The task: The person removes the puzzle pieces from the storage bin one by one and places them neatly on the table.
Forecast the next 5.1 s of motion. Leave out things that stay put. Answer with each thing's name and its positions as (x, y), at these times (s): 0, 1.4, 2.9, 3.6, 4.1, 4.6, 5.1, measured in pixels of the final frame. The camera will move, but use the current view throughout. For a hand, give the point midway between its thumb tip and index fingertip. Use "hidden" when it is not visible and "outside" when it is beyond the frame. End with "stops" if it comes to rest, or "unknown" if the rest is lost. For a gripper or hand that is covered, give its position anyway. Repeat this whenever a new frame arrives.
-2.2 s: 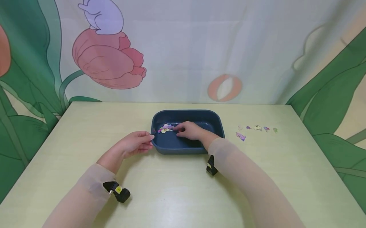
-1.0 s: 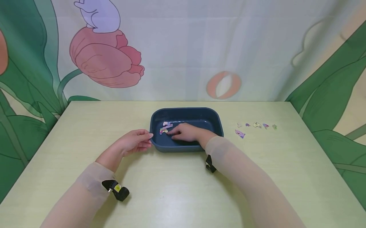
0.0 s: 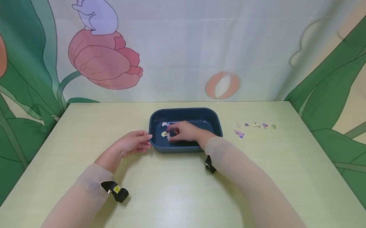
long curved purple puzzle piece: (169, 135) (171, 138) (170, 138) (178, 133) (182, 132) (185, 129) (195, 126)
right hand: (169, 135) (171, 136) (171, 137) (178, 132) (181, 130) (184, 128) (193, 125)

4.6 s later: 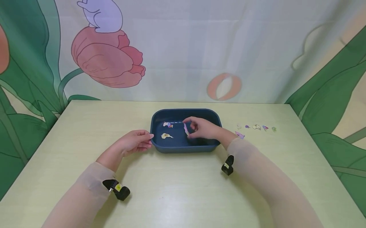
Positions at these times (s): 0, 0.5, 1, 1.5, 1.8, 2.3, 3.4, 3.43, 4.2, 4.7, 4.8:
long curved purple puzzle piece: (186, 129) (196, 126) (206, 124) (219, 125) (225, 126) (234, 130) (248, 135) (248, 135) (250, 136) hidden hidden
right hand: (185, 128) (195, 126) (204, 124) (216, 124) (221, 126) (230, 129) (242, 132) (242, 132) (245, 133) (238, 127) (235, 125)

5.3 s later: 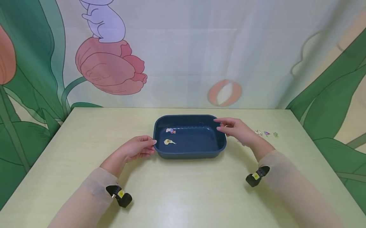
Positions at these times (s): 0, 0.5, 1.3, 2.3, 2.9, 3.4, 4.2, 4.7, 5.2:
pale yellow puzzle piece: (169, 142) (169, 142) (169, 142) (168, 141) (169, 142) (172, 138) (181, 140) (181, 139) (187, 136)
right hand: (213, 123) (185, 134) (173, 145) (169, 141) (169, 141) (173, 139) (181, 141) (181, 139) (186, 137)

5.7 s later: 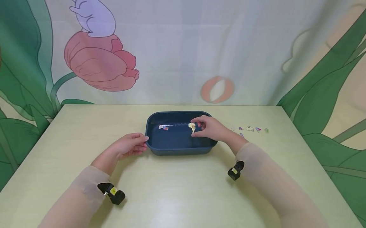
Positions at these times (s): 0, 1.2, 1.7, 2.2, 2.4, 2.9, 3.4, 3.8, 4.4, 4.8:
pale yellow puzzle piece: (192, 127) (215, 131) (222, 131) (232, 132) (235, 133) (243, 134) (253, 136) (259, 139) (259, 139) (256, 136)
right hand: (191, 128) (211, 131) (218, 131) (226, 132) (230, 132) (237, 133) (245, 135) (251, 138) (252, 138) (249, 136)

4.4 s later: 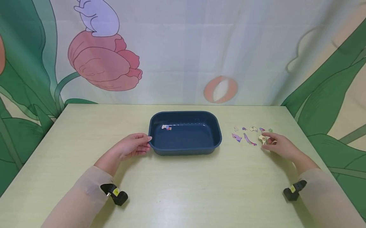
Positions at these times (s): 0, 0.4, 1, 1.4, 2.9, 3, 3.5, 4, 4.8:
pale yellow puzzle piece: (262, 139) (260, 137) (254, 134) hidden (255, 136) stops
right hand: (256, 138) (252, 136) (249, 130) (228, 121) (171, 121) (171, 121) (168, 121) (170, 129) (172, 132)

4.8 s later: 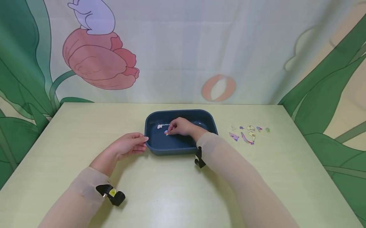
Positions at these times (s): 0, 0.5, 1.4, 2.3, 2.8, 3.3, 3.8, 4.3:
small blue and pink puzzle piece: (167, 132) (167, 132) (173, 131) (190, 131) (196, 131) (205, 131) (213, 130) (223, 130)
right hand: (170, 131) (168, 132) (174, 131) (190, 132) (195, 132) (203, 131) (210, 131) (220, 130)

